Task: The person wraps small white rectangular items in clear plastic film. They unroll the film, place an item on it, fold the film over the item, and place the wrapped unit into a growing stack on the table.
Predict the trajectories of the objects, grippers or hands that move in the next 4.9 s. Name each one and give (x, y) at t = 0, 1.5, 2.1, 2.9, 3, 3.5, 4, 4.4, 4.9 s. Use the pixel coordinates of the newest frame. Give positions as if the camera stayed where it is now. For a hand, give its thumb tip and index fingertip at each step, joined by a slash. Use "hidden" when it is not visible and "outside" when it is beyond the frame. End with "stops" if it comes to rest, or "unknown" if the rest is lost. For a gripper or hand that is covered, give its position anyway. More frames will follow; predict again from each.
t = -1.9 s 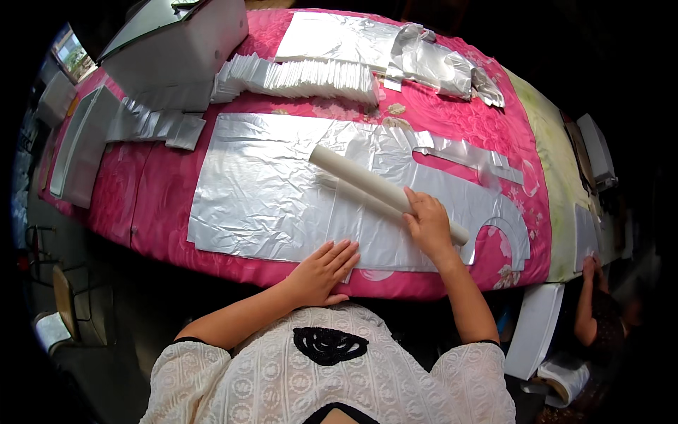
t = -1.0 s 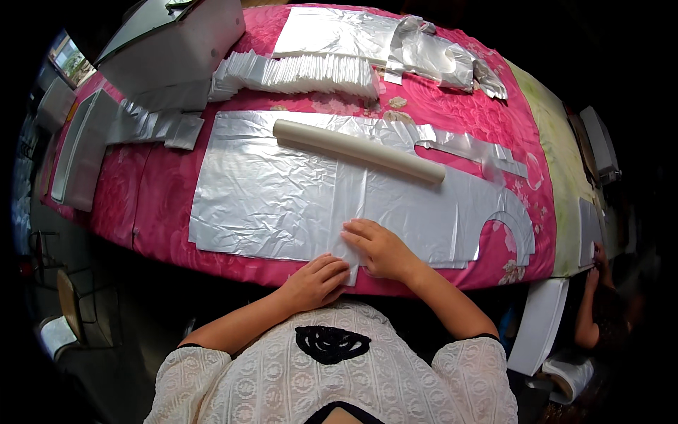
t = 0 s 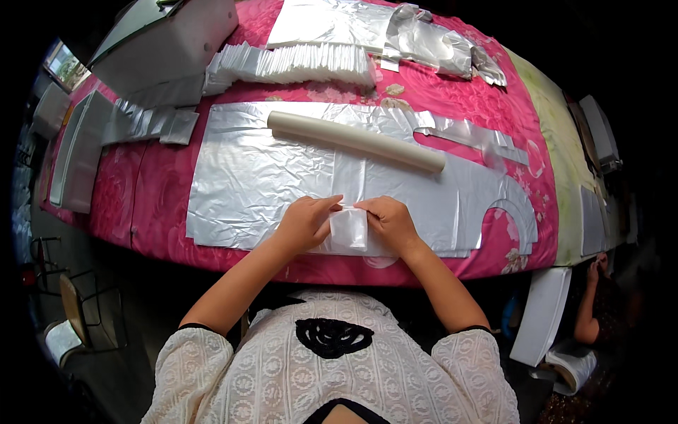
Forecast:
translucent plastic apron: (349, 207) (355, 210) (351, 201) (356, 201) (355, 201) (287, 264) (358, 117) (385, 78) (393, 83)
left hand: (331, 216)/(336, 196) (343, 237)/(348, 221) (336, 204)/(324, 177) (371, 233)/(351, 178) (369, 230)/(348, 177) (282, 284)/(288, 285) (279, 266)/(275, 246) (292, 272)/(292, 252) (310, 258)/(314, 236)
right hand: (363, 211)/(358, 205) (371, 206)/(360, 202) (363, 205)/(365, 215) (365, 215)/(373, 209) (365, 214)/(372, 197) (277, 272)/(276, 236) (374, 129)/(374, 128) (385, 83)/(398, 83) (413, 147)/(426, 128)

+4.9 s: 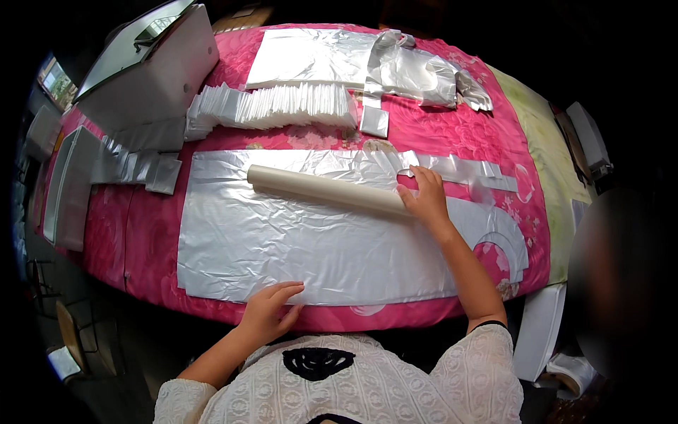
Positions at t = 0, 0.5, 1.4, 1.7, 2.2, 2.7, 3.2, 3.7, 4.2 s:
white plastic pipe: (339, 192) (319, 246) (375, 253) (373, 255) (382, 253) (388, 254) stops
translucent plastic apron: (323, 233) (323, 233) (394, 236) (335, 236) (309, 226) (329, 228) (329, 228) (330, 225) (306, 219)
left hand: (299, 307)/(302, 288) (332, 281)/(319, 236) (380, 280)/(376, 247) (302, 252)/(304, 254) (234, 235)/(236, 237) (333, 239)/(343, 216) (369, 259)/(368, 224) stops
right hand: (398, 188)/(411, 167) (353, 297)/(354, 266) (421, 257)/(430, 253) (357, 319)/(369, 302) (378, 326)/(388, 328) (381, 330)/(391, 331) (382, 235)/(389, 242) (491, 145)/(480, 136) (210, 237)/(212, 191)

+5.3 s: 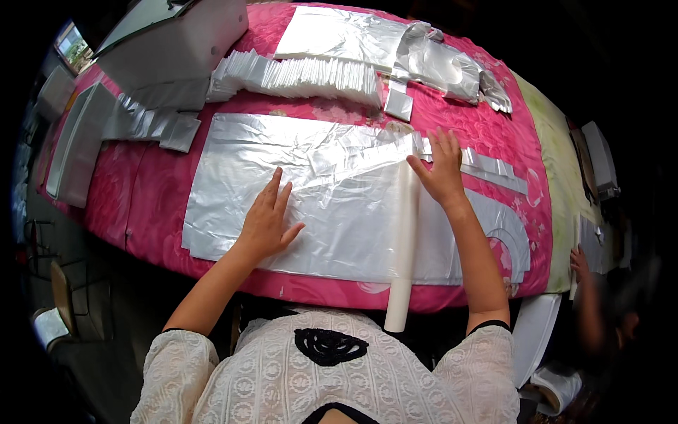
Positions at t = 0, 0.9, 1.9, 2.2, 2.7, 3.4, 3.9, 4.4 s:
white plastic pipe: (406, 240) (406, 240) (222, 211) (219, 212) (302, 205) (322, 225) (303, 256) (279, 299)
translucent plastic apron: (323, 207) (323, 207) (231, 179) (230, 182) (314, 177) (335, 198) (321, 229) (405, 200)
left hand: (300, 225)/(289, 185) (234, 192)/(244, 186) (216, 268)/(208, 258) (230, 288)/(226, 270) (279, 298)/(299, 284) (304, 270)/(302, 270) (281, 297)/(286, 302) (242, 334)/(252, 323)
right hand: (405, 159)/(430, 132) (499, 201)/(508, 193) (209, 221)/(203, 195) (213, 192)/(235, 157) (294, 183)/(296, 164) (323, 188)/(328, 184) (365, 174)/(367, 179) (456, 157)/(456, 159)

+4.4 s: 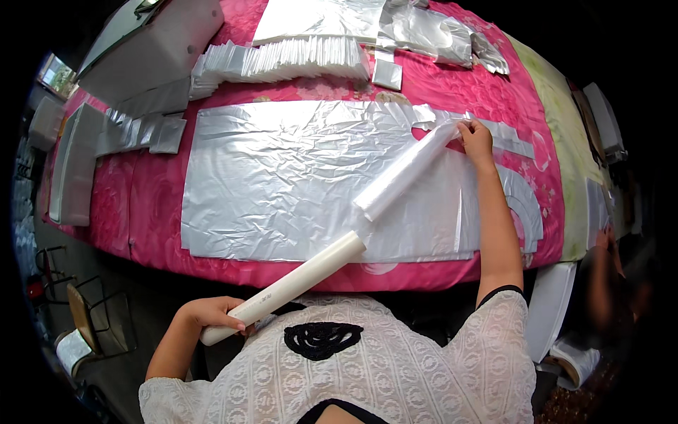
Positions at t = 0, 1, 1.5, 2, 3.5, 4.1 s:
white plastic pipe: (284, 289) (335, 216) (368, 215) (343, 130) stops
translucent plastic apron: (406, 173) (346, 191) (340, 195) (340, 202) (344, 200) (345, 230)
left hand: (250, 329)/(261, 316) (341, 299)/(353, 254) (339, 287)/(355, 258) (336, 290)/(354, 267) (340, 228)/(337, 192) (323, 253)/(338, 228)
right hand: (454, 123)/(454, 125) (359, 226)/(353, 201) (398, 226)/(391, 200) (363, 142)/(352, 120) (357, 208)/(351, 183) (360, 232)/(346, 226)

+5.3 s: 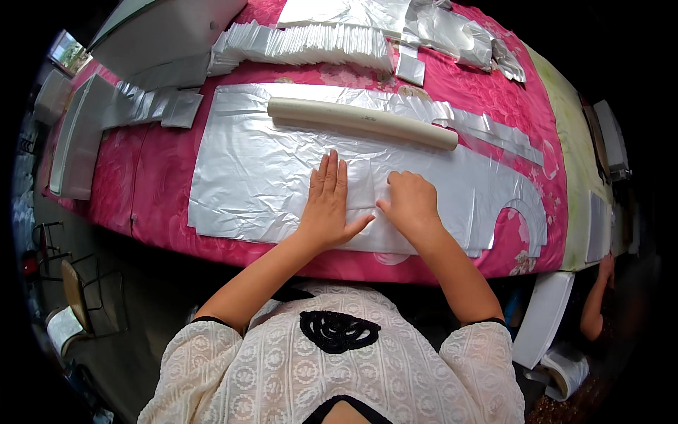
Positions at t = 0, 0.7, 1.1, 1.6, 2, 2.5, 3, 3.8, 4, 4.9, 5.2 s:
white plastic pipe: (364, 120) (364, 120) (364, 120) (379, 140) (400, 191) (423, 201) (410, 201) (412, 209) (411, 205) (423, 208) (423, 208)
translucent plastic apron: (355, 184) (278, 274) (412, 66) stops
translucent plastic apron: (299, 170) (299, 170) (299, 170) (299, 170) (299, 170) (447, 197) (332, 175) (349, 169) (349, 169) (363, 152) (363, 159)
left hand: (368, 212)/(342, 160) (275, 286)/(276, 278) (281, 274)/(281, 257) (301, 255)/(302, 229) (397, 233)/(399, 179) (421, 232)/(423, 186) (246, 179)/(246, 176) (399, 219)/(400, 181) (400, 218)/(403, 183) (370, 154)/(351, 113) (347, 161)/(331, 120)
right hand: (380, 203)/(393, 188) (291, 276)/(288, 266) (419, 69)/(422, 71) (407, 175)/(413, 145) (457, 203)/(466, 181) (486, 200)/(495, 202) (399, 278)/(422, 266) (409, 217)/(418, 226) (417, 120)/(405, 132) (342, 179)/(337, 110) (435, 128)/(417, 84)

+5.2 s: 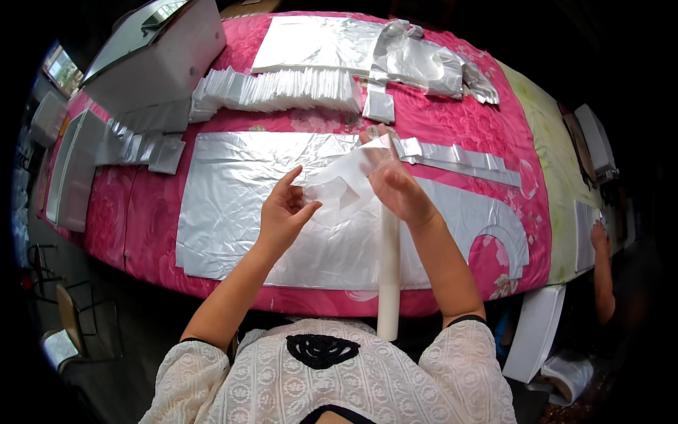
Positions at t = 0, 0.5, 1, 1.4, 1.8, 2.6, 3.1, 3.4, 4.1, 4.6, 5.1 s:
white plastic pipe: (389, 246) (389, 246) (316, 245) (301, 244) (314, 241) (207, 231) (187, 217) (214, 193) (303, 204) (283, 270) (283, 281)
translucent plastic apron: (334, 201) (322, 212) (307, 213) (297, 210) (312, 205) (226, 198) (204, 180) (232, 146) (315, 166) (303, 238) (322, 227)
left hand: (316, 205)/(301, 167) (286, 221)/(275, 189) (223, 240)/(221, 222) (202, 285)/(199, 270) (242, 295)/(238, 275) (190, 301)/(188, 290) (213, 306)/(213, 289) (233, 303)/(246, 275) (267, 260)/(287, 257) (267, 310)/(266, 312) (266, 329)/(265, 323)
right hand: (389, 174)/(380, 126) (491, 191)/(480, 191) (268, 333)/(244, 315) (318, 267)/(294, 250) (325, 268)/(306, 257) (220, 247)/(207, 226) (179, 220)/(211, 182) (209, 226)/(209, 207) (280, 239)/(281, 223) (369, 156)/(368, 157) (370, 165)/(373, 170)

